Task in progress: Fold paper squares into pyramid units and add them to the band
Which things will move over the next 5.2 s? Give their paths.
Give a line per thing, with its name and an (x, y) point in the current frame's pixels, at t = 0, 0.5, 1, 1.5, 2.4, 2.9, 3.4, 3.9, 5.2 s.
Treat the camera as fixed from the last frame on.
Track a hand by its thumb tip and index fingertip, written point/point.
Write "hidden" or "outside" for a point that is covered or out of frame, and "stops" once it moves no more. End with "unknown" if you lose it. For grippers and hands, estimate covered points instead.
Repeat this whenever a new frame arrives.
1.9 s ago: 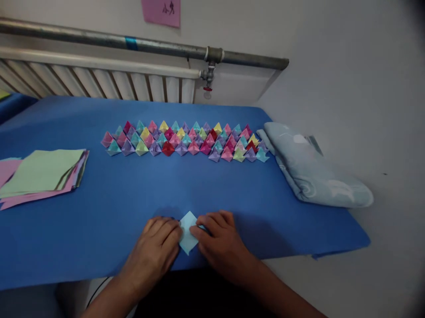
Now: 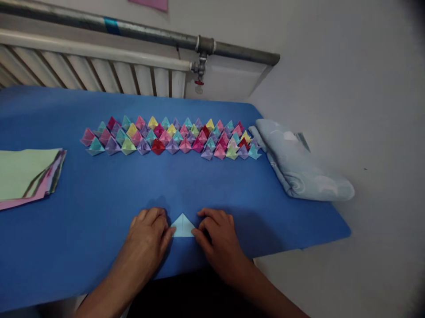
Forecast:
light blue origami paper: (183, 227) (185, 226) (180, 221) (178, 227) (179, 225) (184, 227) (186, 226) (185, 221) (179, 206)
left hand: (173, 223)/(169, 227) (173, 233)/(182, 229) (166, 245)/(183, 235) (151, 257)/(172, 238) (176, 255)/(187, 240) (175, 249)/(187, 236) (180, 234)/(183, 222) (179, 229)/(183, 221) (170, 213)/(174, 211)
right hand: (196, 228)/(200, 234) (196, 227)/(201, 234) (187, 239)/(178, 233) (185, 248)/(177, 227) (192, 260)/(184, 231) (205, 248)/(197, 232) (197, 233)/(188, 223) (198, 221)/(191, 218) (182, 210)/(190, 181)

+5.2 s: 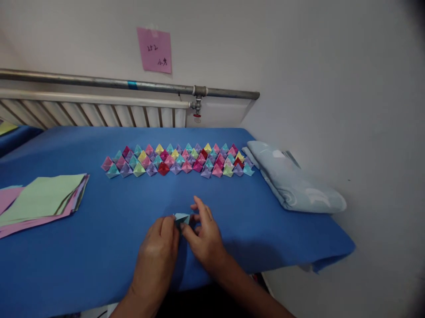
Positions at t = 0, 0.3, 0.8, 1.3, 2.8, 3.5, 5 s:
light blue origami paper: (182, 219) (181, 215) (181, 215) (184, 220) (178, 235) (180, 240) (175, 246)
left hand: (174, 225)/(177, 224) (174, 219)/(175, 218) (177, 220)/(177, 218) (178, 224)/(179, 217) (180, 237)/(179, 250) (174, 229)/(172, 249) (168, 249)/(177, 246)
right hand: (185, 224)/(191, 197) (188, 216)/(193, 190) (188, 218)/(182, 214) (193, 219)/(184, 215) (179, 219)/(182, 228) (178, 220)/(180, 228) (185, 247)/(173, 241)

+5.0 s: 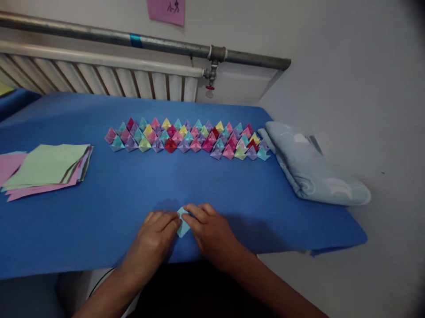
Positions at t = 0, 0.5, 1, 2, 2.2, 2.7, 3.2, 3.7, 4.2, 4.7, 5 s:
light blue origami paper: (183, 223) (182, 223) (182, 223) (183, 221) (183, 222) (183, 221) (183, 221) (183, 221) (178, 225) (186, 211) (184, 216)
left hand: (175, 225)/(184, 223) (175, 236)/(185, 225) (175, 229)/(180, 226) (175, 219)/(176, 220) (176, 217)/(175, 219) (177, 213)/(174, 217) (178, 212)/(172, 217) (173, 210)/(180, 208) (173, 217)/(177, 215) (186, 215)/(175, 217) (176, 216)/(178, 218)
right hand: (192, 225)/(180, 218) (192, 227)/(180, 216) (188, 232)/(182, 221) (193, 221)/(191, 225) (193, 219)/(192, 225) (193, 216)/(195, 222) (194, 216)/(195, 220) (199, 216)/(195, 217) (200, 219)/(198, 215) (185, 219)/(184, 219) (193, 217)/(188, 221)

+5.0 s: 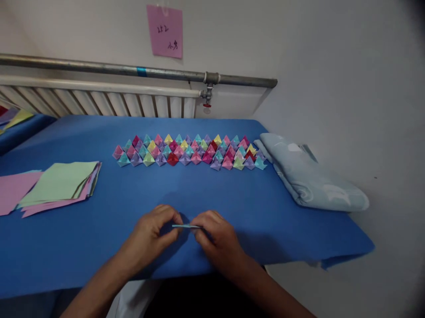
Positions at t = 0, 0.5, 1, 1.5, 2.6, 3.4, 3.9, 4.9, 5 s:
light blue origami paper: (187, 227) (189, 235) (189, 234) (189, 233) (190, 234) (190, 230) stops
left hand: (180, 226)/(182, 228) (179, 239)/(188, 233) (179, 244)/(189, 239) (178, 248)/(192, 241) (180, 242)/(192, 234) (182, 231)/(185, 233) (184, 224)/(178, 235) (184, 226)/(173, 230) (183, 226)/(172, 230)
right hand: (196, 228)/(191, 232) (197, 241)/(189, 232) (199, 240)/(190, 237) (201, 241)/(191, 238) (201, 241)/(194, 241) (202, 236)/(198, 240) (202, 238)/(195, 240) (203, 241)/(190, 235) (203, 244)/(190, 235)

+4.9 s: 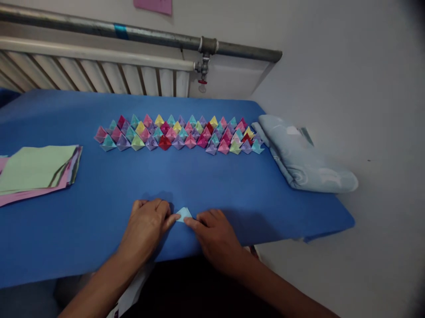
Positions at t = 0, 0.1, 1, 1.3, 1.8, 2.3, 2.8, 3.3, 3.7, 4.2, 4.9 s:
light blue origami paper: (183, 215) (183, 215) (185, 216) (187, 216) (190, 217) (190, 218) (190, 220) (189, 248) (181, 251) (184, 256) (179, 262)
left hand: (178, 211)/(167, 216) (178, 212)/(166, 216) (180, 236)/(184, 219) (182, 222)/(181, 223) (184, 216)/(183, 218) (178, 209)/(185, 209) (181, 225)/(188, 213) (188, 257)/(187, 231) (189, 270)/(179, 223) (191, 273)/(186, 266) (185, 274)/(180, 284)
right hand: (197, 226)/(185, 220) (198, 228)/(184, 220) (197, 240)/(191, 223) (211, 238)/(205, 226) (214, 236)/(208, 227) (210, 231)/(205, 228) (197, 225)/(188, 214) (202, 250)/(185, 255) (189, 255)/(184, 244) (186, 257)/(187, 259) (184, 260)/(193, 265)

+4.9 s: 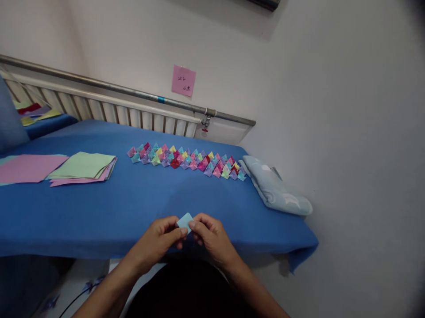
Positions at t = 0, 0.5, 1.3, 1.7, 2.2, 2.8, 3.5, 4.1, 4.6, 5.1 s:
light blue origami paper: (185, 223) (184, 225) (178, 223) (178, 223) (178, 223) (179, 223) (179, 222) (179, 222) (179, 223) (176, 225)
left hand: (189, 227)/(184, 239) (184, 222)/(177, 231) (173, 220)/(176, 219) (172, 227)/(177, 226) (175, 225)/(176, 225) (175, 224)/(179, 224) (176, 216)/(174, 221) (177, 213)/(172, 220) (173, 217)/(166, 220) (171, 221)/(163, 219)
right hand: (189, 220)/(192, 231) (189, 220)/(190, 231) (184, 230)/(176, 226) (181, 228)/(177, 223) (182, 225)/(178, 225) (183, 226)/(180, 226) (186, 218)/(184, 223) (185, 219)/(185, 221) (188, 220)/(188, 219) (182, 221)/(187, 219)

